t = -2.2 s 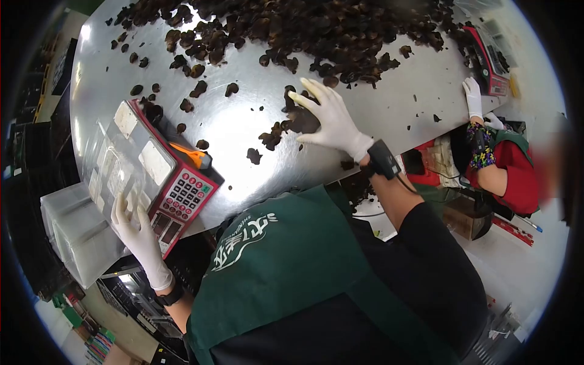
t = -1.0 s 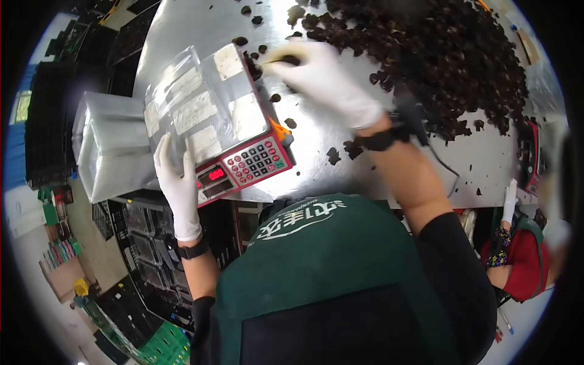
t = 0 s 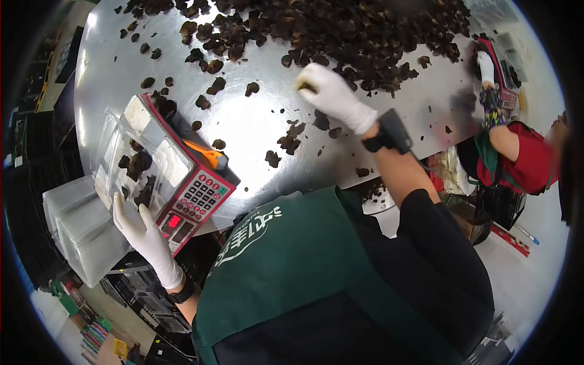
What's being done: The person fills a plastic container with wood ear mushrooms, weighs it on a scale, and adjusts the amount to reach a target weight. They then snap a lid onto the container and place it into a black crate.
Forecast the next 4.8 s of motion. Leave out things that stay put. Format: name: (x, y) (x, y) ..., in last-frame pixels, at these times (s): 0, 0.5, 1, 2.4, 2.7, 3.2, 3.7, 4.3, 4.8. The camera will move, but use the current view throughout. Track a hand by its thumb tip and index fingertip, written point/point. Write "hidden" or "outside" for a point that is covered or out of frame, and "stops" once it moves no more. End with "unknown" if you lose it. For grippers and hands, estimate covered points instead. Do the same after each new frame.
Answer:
handful of wood ear mushrooms: (308, 88) (338, 101) (305, 133) (138, 178) hidden hidden hidden hidden hidden
left hand: (138, 206)/(116, 194) (141, 216)/(122, 204) (145, 218)/(125, 207) (145, 218)/(122, 205) (146, 214)/(124, 200) (146, 214)/(126, 199) (145, 212)/(127, 196) stops
right hand: (302, 89)/(298, 86) (329, 106)/(336, 98) (302, 135)/(299, 127) (185, 175)/(166, 161) (320, 129)/(317, 124) (420, 121)/(418, 115) (355, 60)/(359, 54) (421, 95)/(423, 86) (354, 73)/(359, 62)

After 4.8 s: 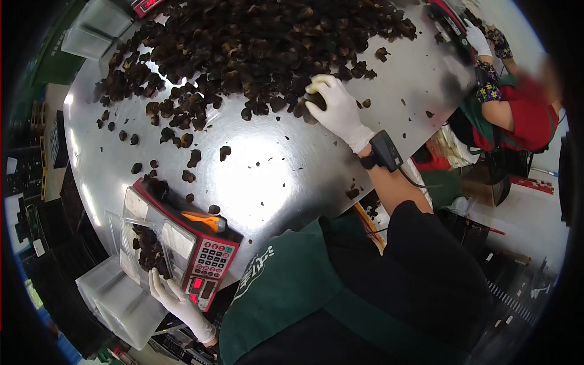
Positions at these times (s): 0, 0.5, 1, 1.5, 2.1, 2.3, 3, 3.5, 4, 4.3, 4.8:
clear plastic clamshell container: (146, 248) (144, 250) (139, 258) (145, 266) (145, 253) (145, 253) (145, 249) (147, 246) stops
handful of wood ear mushrooms: (315, 99) (296, 90) (164, 169) (148, 269) (145, 256) hidden hidden hidden hidden hidden hidden
handful of wood ear mushrooms: hidden hidden hidden hidden hidden hidden hidden hidden (275, 96) (234, 113) (232, 108)
left hand: (167, 280)/(152, 271) (167, 280)/(154, 270) (163, 285)/(142, 277) (161, 286)/(130, 280) (129, 270)/(119, 268) (138, 275)/(131, 268) (149, 268)/(132, 256) (156, 265)/(138, 254) (155, 266)/(136, 257) (150, 284)/(128, 282) (163, 321)/(147, 322)
right hand: (309, 104)/(310, 91) (288, 92)/(284, 87) (140, 177)/(136, 175) (156, 270)/(128, 277) (164, 226)/(150, 221) (174, 239)/(155, 227) (377, 147)/(374, 141) (257, 118)/(243, 103) (269, 98)/(263, 83) (240, 117)/(222, 102) (228, 111)/(223, 104)

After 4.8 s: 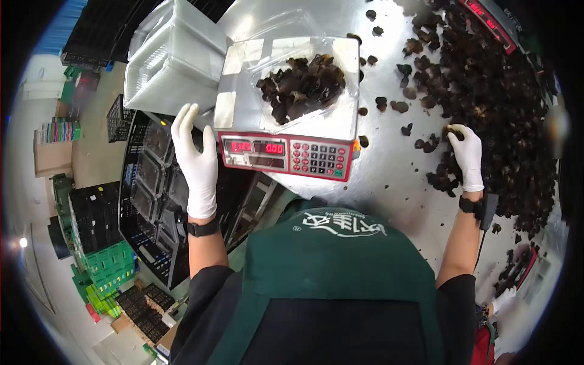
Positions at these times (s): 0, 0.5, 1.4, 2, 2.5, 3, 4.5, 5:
handful of wood ear mushrooms: (454, 136) (283, 86) hidden hidden hidden hidden hidden hidden
handful of wood ear mushrooms: hidden hidden hidden (458, 152) (441, 107) (314, 60) hidden hidden
left hand: (206, 127)/(195, 105) (262, 103)/(246, 70) (227, 99)/(205, 73) (319, 92)/(330, 64) (256, 79)/(245, 47) (238, 66)/(226, 42) (226, 68)/(215, 50) (241, 39)/(226, 26)
right hand: (451, 133)/(453, 126) (287, 95)/(271, 84) (432, 83)/(430, 68) (456, 148)/(459, 143) (451, 92)/(433, 88) (308, 70)/(300, 38) (273, 88)/(261, 66) (370, 54)/(363, 39)

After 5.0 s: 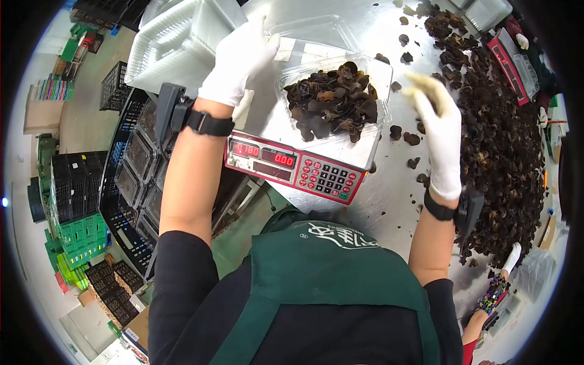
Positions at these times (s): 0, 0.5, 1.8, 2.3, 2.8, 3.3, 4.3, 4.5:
clear plastic clamshell container: (332, 96) (331, 95) (332, 91) (233, 139) (125, 187) hidden hidden hidden
left hand: (275, 34)/(260, 15) (281, 54)/(267, 32) (293, 127)/(278, 84) (181, 195)/(174, 159) (120, 200)/(123, 197) (170, 58)/(172, 51) (331, 155)/(350, 137) (333, 152)/(350, 138)
right hand: (413, 94)/(409, 76) (350, 148)/(343, 130) (387, 115)/(379, 105) (317, 166)/(308, 146) (380, 175)/(367, 163) (413, 211)/(401, 199) (479, 158)/(479, 152) (477, 167)/(487, 159)

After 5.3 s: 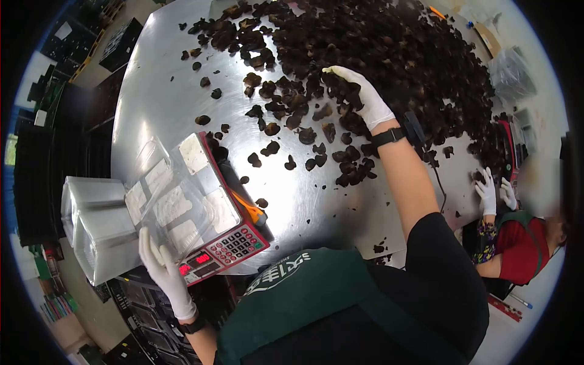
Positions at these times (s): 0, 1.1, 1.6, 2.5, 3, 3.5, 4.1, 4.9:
handful of wood ear mushrooms: (342, 91) (195, 180) (195, 188) (183, 194) (185, 214) stops
handful of wood ear mushrooms: hidden hidden hidden hidden hidden (340, 64) (321, 70) (329, 92)
left hand: (164, 247)/(148, 231) (184, 226)/(181, 222) (161, 213)/(146, 200) (159, 228)/(142, 214) (199, 285)/(200, 288) (171, 249)/(162, 233) (167, 237)/(162, 223) (170, 235)/(164, 218)
right hand: (336, 68)/(325, 70) (161, 169)/(151, 181) (147, 182)/(152, 196) (150, 206)/(150, 198) (184, 207)/(170, 183) (334, 78)/(338, 46) (314, 74)/(315, 61) (325, 78)/(310, 73)

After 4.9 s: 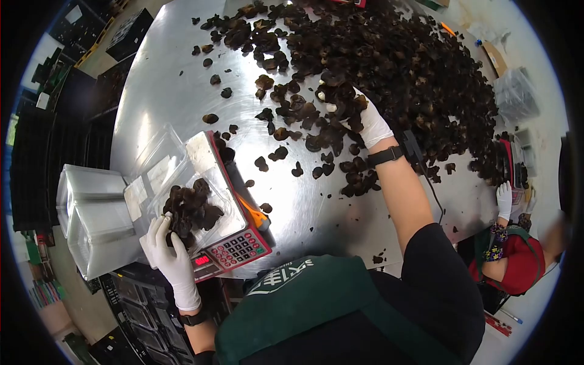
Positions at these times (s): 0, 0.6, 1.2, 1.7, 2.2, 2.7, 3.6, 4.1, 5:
clear plastic clamshell container: (184, 205) (184, 203) (190, 197) (190, 197) (190, 197) (190, 197) (190, 197) (190, 197) (203, 186)
handful of wood ear mushrooms: (342, 102) (236, 150) (176, 207) (189, 208) (189, 208) hidden hidden hidden hidden
handful of wood ear mushrooms: hidden hidden hidden hidden (317, 162) (206, 179) (172, 209) hidden hidden
left hand: (171, 235)/(167, 217) (158, 229)/(138, 214) (153, 225)/(141, 213) (152, 245)/(147, 232) (133, 213)/(126, 196) (161, 220)/(155, 205) (130, 223)/(120, 204) (201, 205)/(198, 190) (136, 180)/(121, 170)
right hand: (340, 88)/(325, 81) (205, 134)/(197, 147) (152, 210)/(146, 196) (148, 178)/(146, 172) (316, 147)/(303, 143) (205, 183)/(186, 165) (331, 164)/(324, 143) (367, 164)/(356, 161) (229, 192)/(226, 186)

